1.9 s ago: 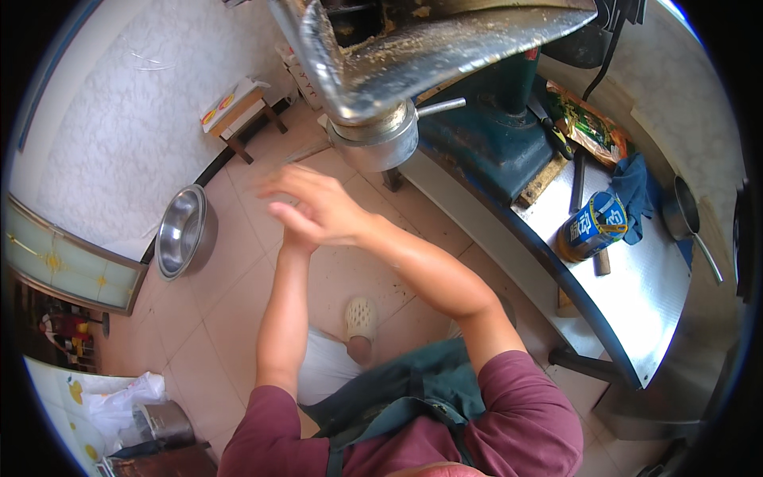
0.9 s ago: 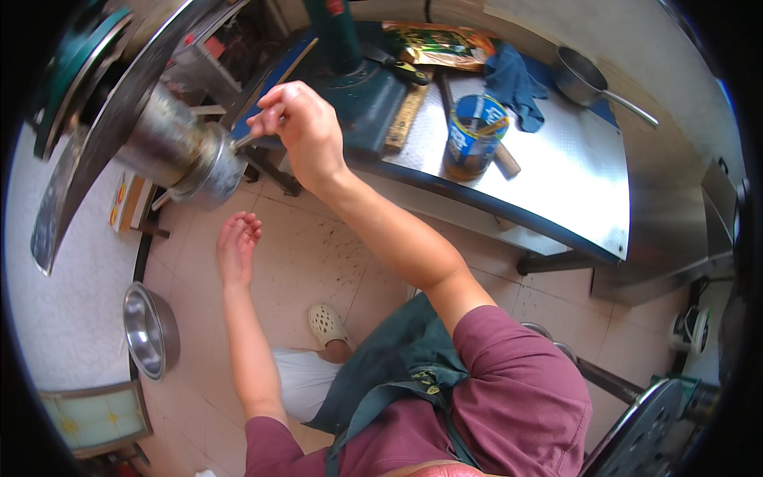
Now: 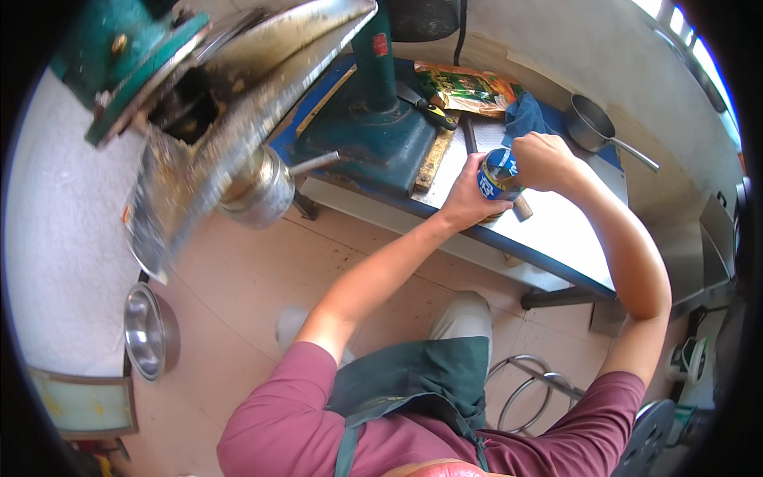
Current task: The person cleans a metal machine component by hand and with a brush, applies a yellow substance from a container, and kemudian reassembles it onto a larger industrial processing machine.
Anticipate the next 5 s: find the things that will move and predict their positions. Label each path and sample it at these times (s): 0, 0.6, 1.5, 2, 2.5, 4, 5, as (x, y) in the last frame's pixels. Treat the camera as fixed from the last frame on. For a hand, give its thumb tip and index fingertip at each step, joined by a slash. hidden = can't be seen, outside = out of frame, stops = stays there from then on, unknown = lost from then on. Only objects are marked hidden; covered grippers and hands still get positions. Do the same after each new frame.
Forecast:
blue-labelled plastic oil container: (500, 179) (562, 202) hidden hidden hidden hidden (52, 318)
yellow basting brush: (510, 171) (603, 184) hidden hidden hidden hidden hidden
left hand: (509, 206)/(493, 158) (571, 266)/(529, 169) unknown
right hand: (525, 180)/(528, 169) (629, 160)/(623, 165) unknown

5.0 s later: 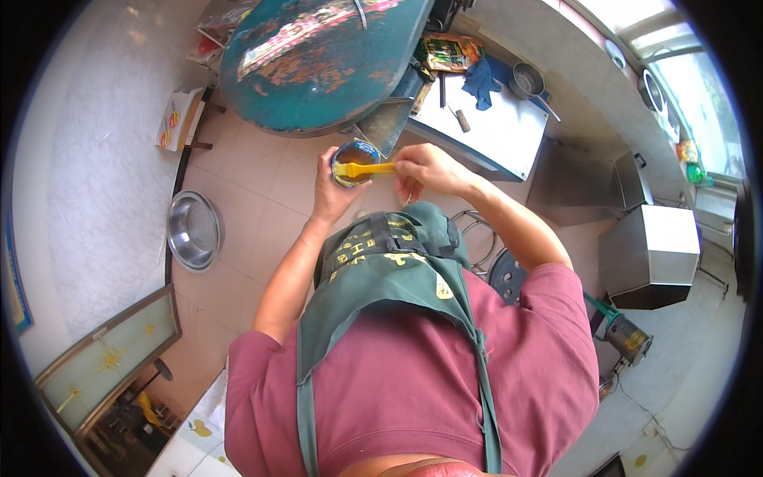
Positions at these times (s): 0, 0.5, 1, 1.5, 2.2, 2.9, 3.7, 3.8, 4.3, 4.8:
blue-labelled plastic oil container: (354, 163) (353, 153) (326, 173) (309, 186) (303, 184) (306, 180) (301, 178) (297, 181) (294, 184) (300, 185)
yellow basting brush: (367, 169) (380, 154) (387, 120) (374, 124) (363, 122) (346, 108) (337, 108) (342, 118) stops
left hand: (370, 183)/(340, 148) (373, 172)/(342, 140) (345, 183)/(312, 161) (326, 196)/(291, 173) (320, 195)/(284, 172) (320, 195)/(288, 171) (314, 192)/(282, 169) (311, 194)/(278, 173) (307, 195)/(272, 173) (315, 194)/(278, 176)
right hand: (402, 164)/(398, 176) (411, 156)/(402, 163) (407, 130)/(398, 130) (389, 140)/(382, 137) (375, 133)/(370, 137) (351, 127)/(348, 129) (343, 131)/(340, 133) (355, 143)/(351, 145) (363, 128)/(357, 133) (360, 121)/(354, 123)

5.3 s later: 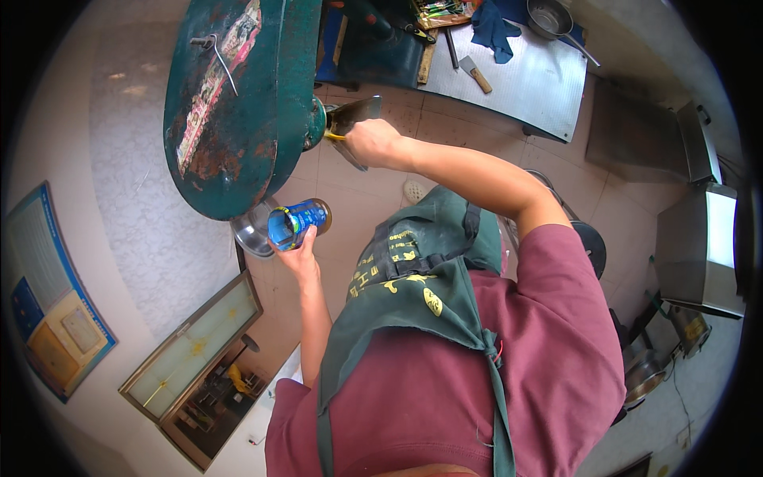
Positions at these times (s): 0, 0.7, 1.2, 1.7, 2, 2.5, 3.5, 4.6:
blue-labelled plastic oil container: (298, 222) (300, 223) (312, 204) (332, 175) (335, 173) (330, 176) (304, 215) (302, 217)
yellow basting brush: (336, 137) (336, 137) (358, 131) (333, 175) (334, 171) (384, 123) (373, 119) (351, 132)
left hand: (313, 226)/(279, 220) (319, 225)/(280, 217) (335, 211)/(294, 196) (352, 186)/(309, 166) (355, 184)/(313, 165) (350, 185)/(311, 172) (325, 217)/(287, 210) (323, 219)/(286, 213)
right hand: (358, 146)/(361, 146) (354, 144)/(359, 142) (395, 136)/(402, 132) (357, 169)/(366, 166) (354, 159)/(364, 157) (410, 116)/(413, 125) (389, 116)/(395, 117) (374, 135)/(374, 134)

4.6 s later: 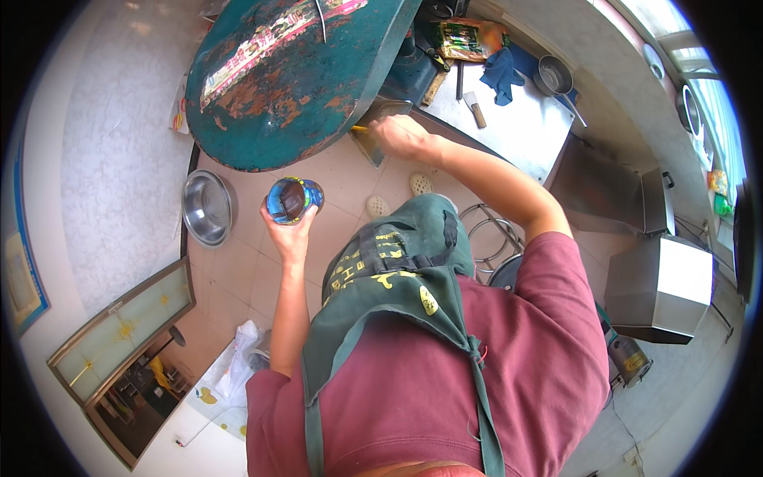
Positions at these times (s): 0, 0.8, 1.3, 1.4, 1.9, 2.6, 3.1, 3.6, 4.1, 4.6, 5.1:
blue-labelled plastic oil container: (293, 199) (295, 199) (296, 200) (293, 202) (295, 202) (297, 199) (299, 198) (303, 194) stops
yellow basting brush: (362, 129) (376, 127) (397, 132) (410, 122) (381, 139) (370, 112) (364, 127) (376, 136) (420, 119) (391, 159) (362, 114)
left hand: (315, 207)/(277, 191) (316, 205)/(277, 190) (318, 206)/(279, 192) (316, 208)/(276, 194) (317, 208)/(276, 193) (317, 207)/(279, 189) (319, 206)/(282, 186) (324, 204)/(285, 184) stops
right hand: (384, 138)/(383, 137) (403, 135)/(407, 136) (423, 138)/(422, 139) (434, 131)/(432, 133) (404, 144)/(407, 147) (386, 127)/(388, 124) (380, 138)/(383, 143) (396, 143)/(397, 146) (443, 131)/(436, 137) (417, 163)/(417, 167) (374, 123)/(377, 128)

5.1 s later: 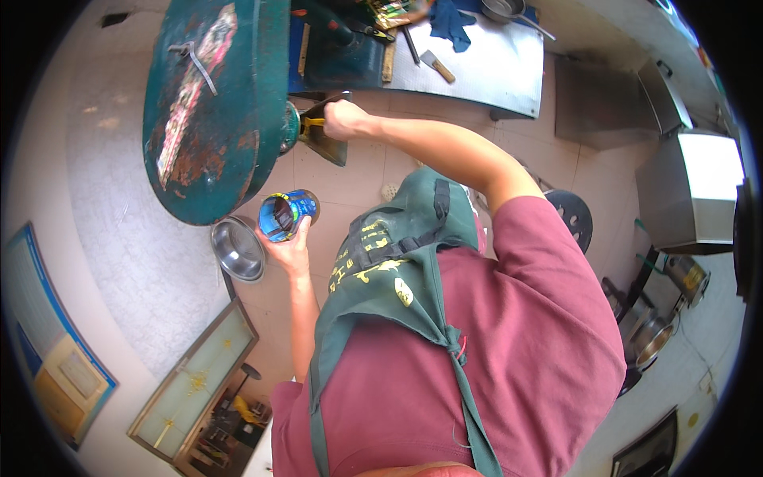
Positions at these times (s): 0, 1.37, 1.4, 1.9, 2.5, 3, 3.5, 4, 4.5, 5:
blue-labelled plastic oil container: (288, 213) (285, 207) (285, 207) (294, 207) (309, 193) (303, 224) (311, 247) (293, 239) (291, 217) (297, 207)
yellow basting brush: (314, 122) (296, 122) (294, 123) (314, 131) (309, 188) (300, 212) (303, 238) (287, 231) (285, 208) (298, 199)
left hand: (308, 216)/(267, 209) (305, 210)/(263, 204) (305, 210)/(263, 204) (317, 208)/(274, 204) (333, 198)/(290, 186) (327, 223)/(282, 225) (331, 244)/(287, 250) (312, 237)/(270, 241) (311, 218)/(270, 217) (319, 211)/(274, 204)
right hand: (327, 125)/(334, 127) (312, 138)/(316, 136) (313, 137)/(315, 135) (349, 123)/(355, 120) (320, 173)/(339, 156) outside outside (263, 35)/(226, 41) outside (274, 30)/(258, 50)

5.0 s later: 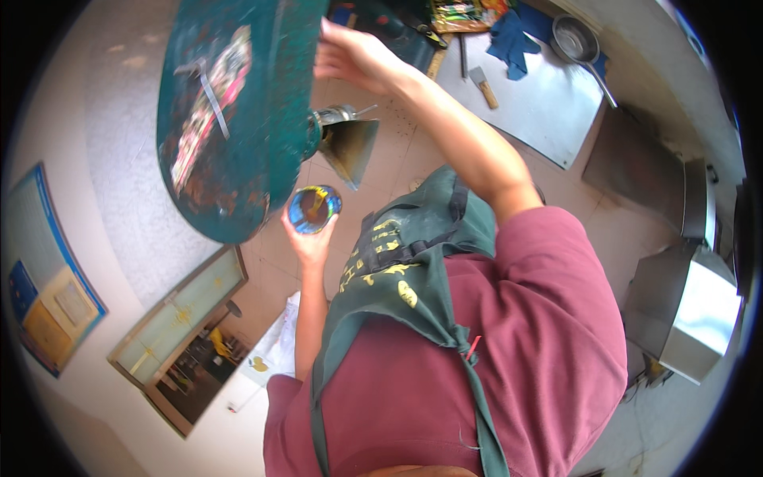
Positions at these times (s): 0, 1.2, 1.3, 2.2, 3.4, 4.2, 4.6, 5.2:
blue-labelled plastic oil container: (315, 207) (331, 198) (334, 197) (321, 183) (309, 205) (308, 211) (308, 210) (303, 214)
yellow basting brush: (317, 199) (321, 216) (323, 205) (331, 196) (335, 133) (335, 139) (352, 134) (353, 127)
left hand: (335, 216)/(292, 200) (352, 206)/(312, 192) (352, 204)/(313, 190) (344, 191)/(303, 176) (327, 209)/(290, 200) (326, 213)/(292, 206) (326, 212)/(290, 204) (321, 218)/(285, 208)
right hand: (320, 26)/(298, 41) (338, 196)/(344, 198) (342, 186)/(347, 188) (354, 188)/(355, 195) (356, 146)/(358, 145) (353, 149)/(356, 147) (374, 146)/(369, 144) (373, 137)/(371, 136)

